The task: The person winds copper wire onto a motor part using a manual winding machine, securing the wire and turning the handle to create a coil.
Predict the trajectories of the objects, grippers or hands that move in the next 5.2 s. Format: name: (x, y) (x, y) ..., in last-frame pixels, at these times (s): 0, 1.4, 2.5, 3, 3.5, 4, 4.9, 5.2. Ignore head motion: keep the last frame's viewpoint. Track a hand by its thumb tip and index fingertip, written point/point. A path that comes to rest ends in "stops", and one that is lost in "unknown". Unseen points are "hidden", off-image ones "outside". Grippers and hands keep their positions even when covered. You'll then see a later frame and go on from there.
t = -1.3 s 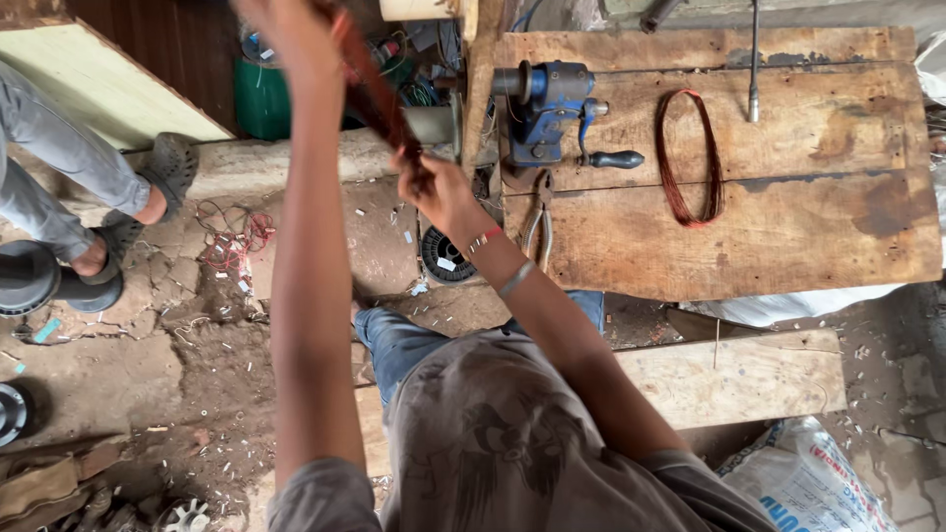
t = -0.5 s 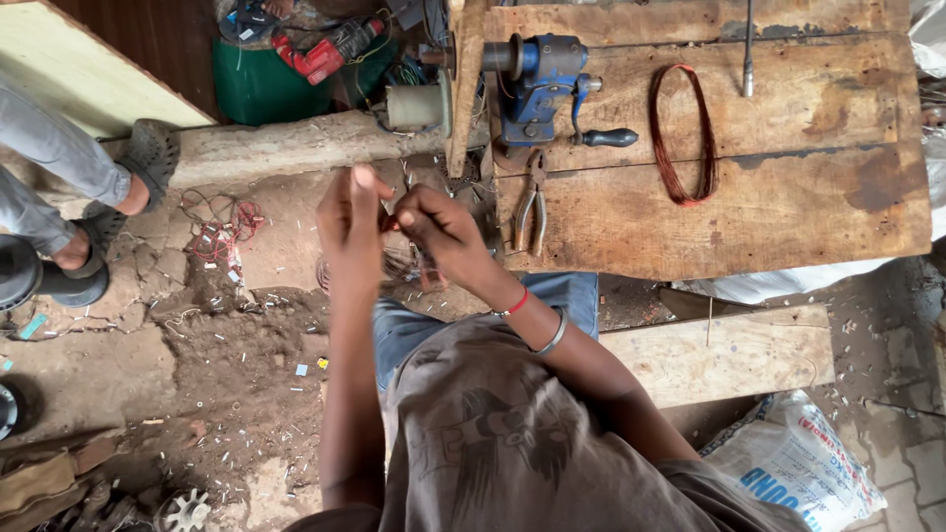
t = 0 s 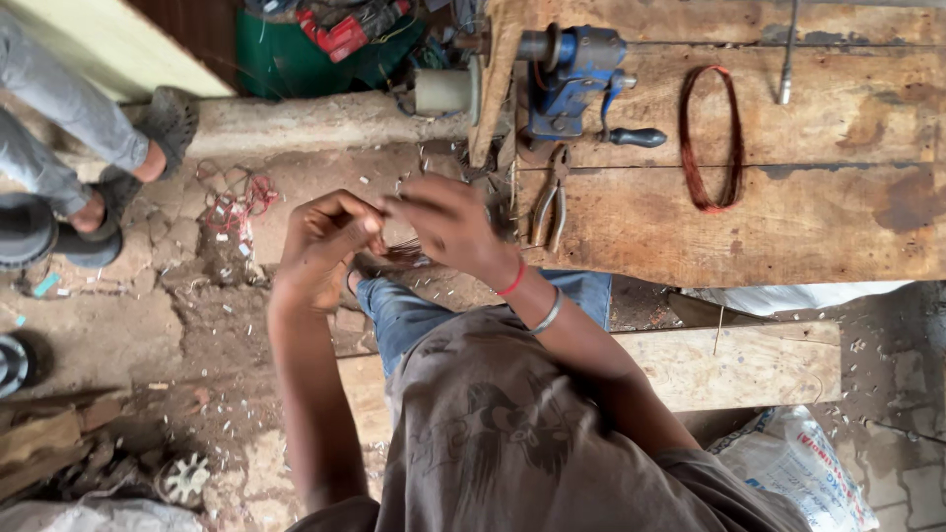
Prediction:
copper wire coil: (387, 251) (479, 283) (449, 210) (574, 159) (706, 104) stops
copper wire coil: hidden hidden hidden hidden hidden hidden (456, 48) (457, 28)
winding machine crank handle: (636, 137) (636, 137) (636, 137) (636, 137) (636, 137) (641, 150) (716, 12) outside
wooden coil former: (495, 74) (495, 74) (495, 74) (495, 74) (495, 74) (498, 113) (502, 41) (499, 25)
left hand: (376, 216)/(371, 213) (446, 203)/(461, 189) (392, 202)/(373, 183) (391, 192)/(377, 127) (413, 112)/(372, 63) (449, 211)/(467, 232) (467, 240)/(477, 261) (464, 236)/(475, 258)
right hand: (401, 209)/(382, 199) (481, 203)/(469, 194) (508, 239)/(509, 240) (744, 240)/(735, 233) (627, 175)/(642, 157) (608, 109)/(605, 135) outside/(733, 6) outside

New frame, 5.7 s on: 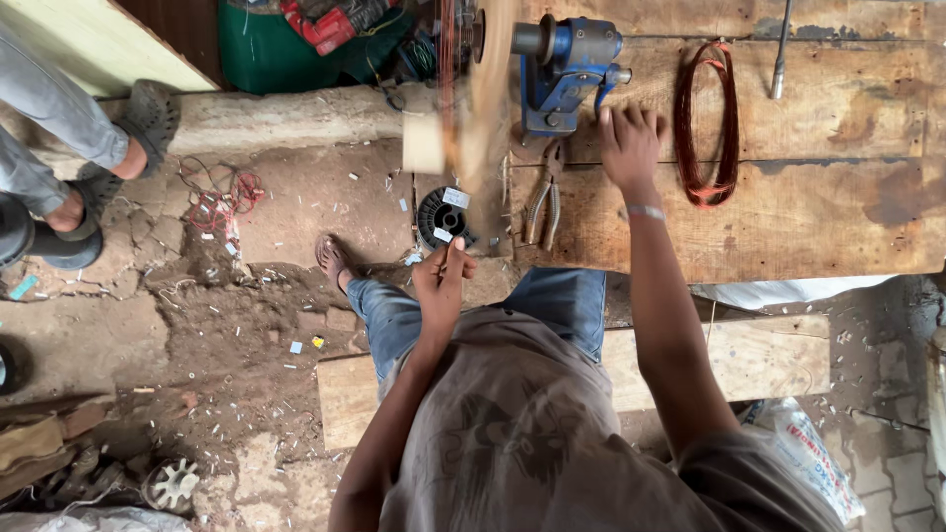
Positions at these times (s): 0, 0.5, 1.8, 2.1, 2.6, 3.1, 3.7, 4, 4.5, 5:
copper wire coil: (448, 71) (453, 63) (447, 42) (449, 55) (451, 77) (452, 67) (444, 75) (442, 71) (447, 99) (444, 95)
winding machine crank handle: (624, 124) (708, 70) outside (640, 52) (690, 128) (635, 19) (723, 123) stops
wooden coil former: (486, 66) (493, 51) (494, 31) (494, 40) (496, 64) (492, 50) (523, 90) stops
right hand: (605, 122)/(611, 113) (718, 62)/(706, 45) outside (617, 63)/(648, 38) (687, 110)/(677, 108) (627, 28)/(636, 3) (711, 420)/(650, 394) outside outside outside

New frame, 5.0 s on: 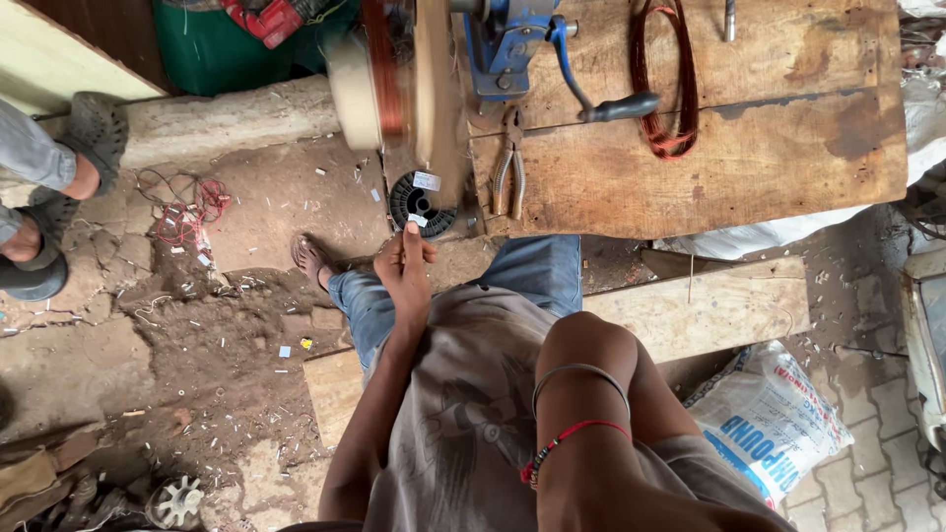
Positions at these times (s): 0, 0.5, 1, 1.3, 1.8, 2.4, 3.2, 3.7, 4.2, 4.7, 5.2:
copper wire coil: (384, 71) (389, 29) (396, 51) (383, 49) (380, 46) (394, 34) (383, 46) (390, 8) (392, 57) (392, 27) (393, 35)
winding machine crank handle: (621, 108) (621, 108) outside (587, 23) (601, 118) outside (636, 86) outside (615, 116) outside (607, 119)
wooden coil former: (432, 62) (432, 62) (441, 33) (440, 49) (435, 41) (437, 29) (432, 25) (442, 21) (442, 36) (441, 21) (443, 26)
left hand: (411, 228)/(429, 251) (415, 226)/(432, 249) (422, 232)/(436, 257) (422, 229)/(435, 252) (419, 228)/(438, 248) (422, 222)/(436, 246) (418, 225)/(435, 247) (423, 220)/(434, 241) (420, 224)/(435, 239) (419, 216)/(434, 237) (428, 221)/(442, 237)
right hand: (696, 502)/(633, 487) (683, 337)/(681, 280) outside (567, 49)/(561, 4) (581, 117)/(580, 116) outside (619, 70)/(612, 64) outside (604, 107)/(600, 106) outside (578, 111)/(587, 102)

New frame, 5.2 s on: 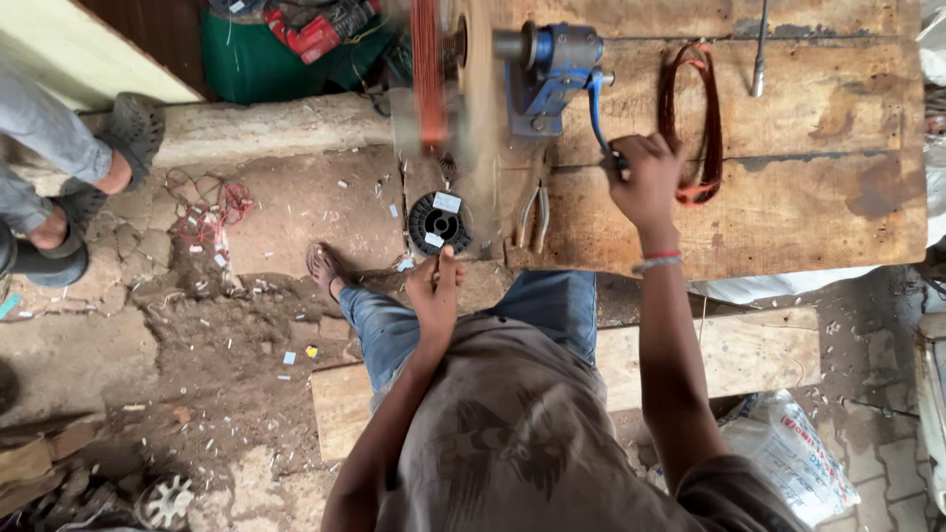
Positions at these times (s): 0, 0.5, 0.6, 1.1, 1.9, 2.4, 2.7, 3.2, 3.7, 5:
copper wire coil: (429, 74) (429, 53) (430, 61) (432, 77) (435, 45) (445, 27) (440, 56) (435, 39) (432, 44) hidden
winding machine crank handle: (628, 166) outside (624, 3) (653, 148) (609, 133) outside (608, 83) (690, 73) (618, 65) (612, 137)
wooden coil former: (476, 66) (479, 57) (479, 59) (478, 67) (477, 48) (486, 50) (481, 53) (480, 48) (481, 51) (488, 13)
left hand: (448, 250)/(459, 266) (439, 240)/(451, 261) (440, 238)/(452, 260) (444, 242)/(457, 259) (441, 242)/(453, 260) (441, 241)/(452, 261) (445, 247)/(456, 267) (443, 251)/(457, 274) (436, 215)/(435, 254) (461, 29)/outside
right hand: (600, 154)/(609, 147) (631, 6)/outside (608, 32)/(603, 2) (627, 136)/(636, 126) (580, 142)/(601, 114) outside (568, 113)/(592, 54) (662, 57)/(665, 50) (583, 92)/(593, 46) outside

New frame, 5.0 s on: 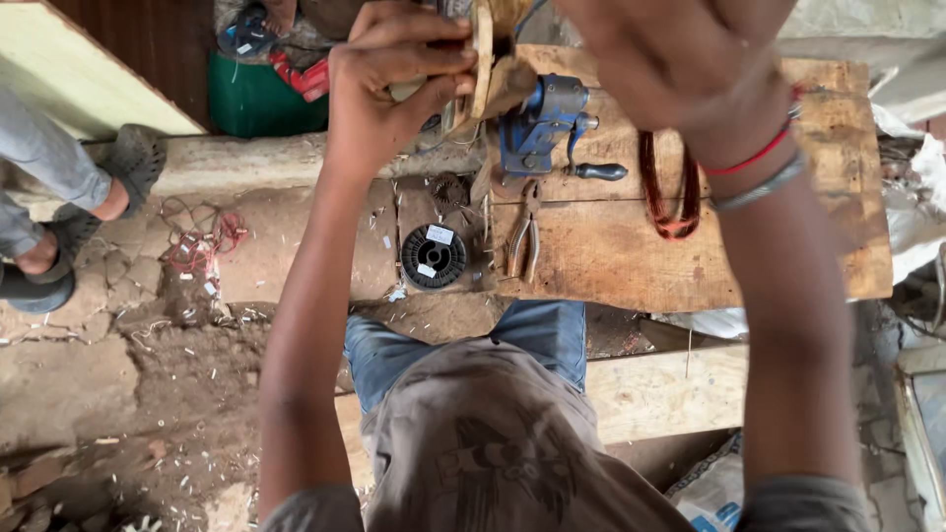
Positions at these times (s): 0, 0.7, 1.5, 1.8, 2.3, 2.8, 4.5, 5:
copper wire coil: hidden hidden (431, 104) (433, 106) (440, 112) (440, 112) (415, 73) (413, 68)
wooden coil former: (488, 66) (462, 116) (477, 156) (483, 184) (480, 129) stops
left hand: (464, 79)/(463, 53) (420, 55)/(415, 54) (412, 75)/(406, 80) (416, 84)/(411, 86) (457, 144)/(453, 145) (437, 195)/(428, 203) unknown
right hand: (611, 37)/(607, 33) (448, 64)/(460, 71) (457, 90)/(477, 88) (425, 84)/(460, 107) (694, 322)/(687, 301) (606, 283)/(589, 287) (437, 145)/(416, 147) (429, 145)/(410, 141)

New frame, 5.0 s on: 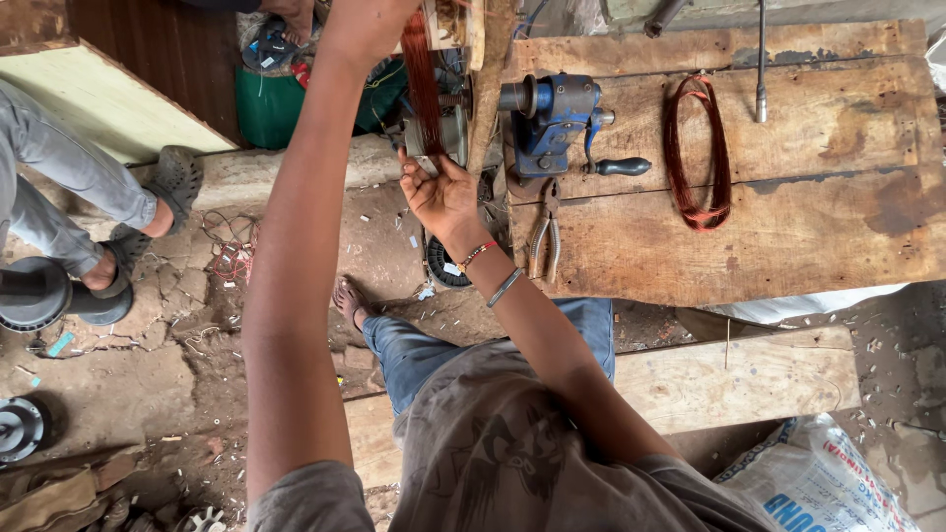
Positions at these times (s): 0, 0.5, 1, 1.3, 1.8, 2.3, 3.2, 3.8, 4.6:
copper wire coil: (421, 81) (362, 113) (496, 298) (508, 281) (504, 273) (497, 274) (497, 273) (499, 262) (698, 154)
right hand: (442, 154)/(423, 152) (420, 172)/(408, 166) (511, 239)/(510, 240) (519, 258)/(507, 245) (502, 232)/(515, 242) (512, 243)/(498, 228) (496, 289)/(507, 282) (615, 307)/(609, 299) (587, 144)/(594, 141)

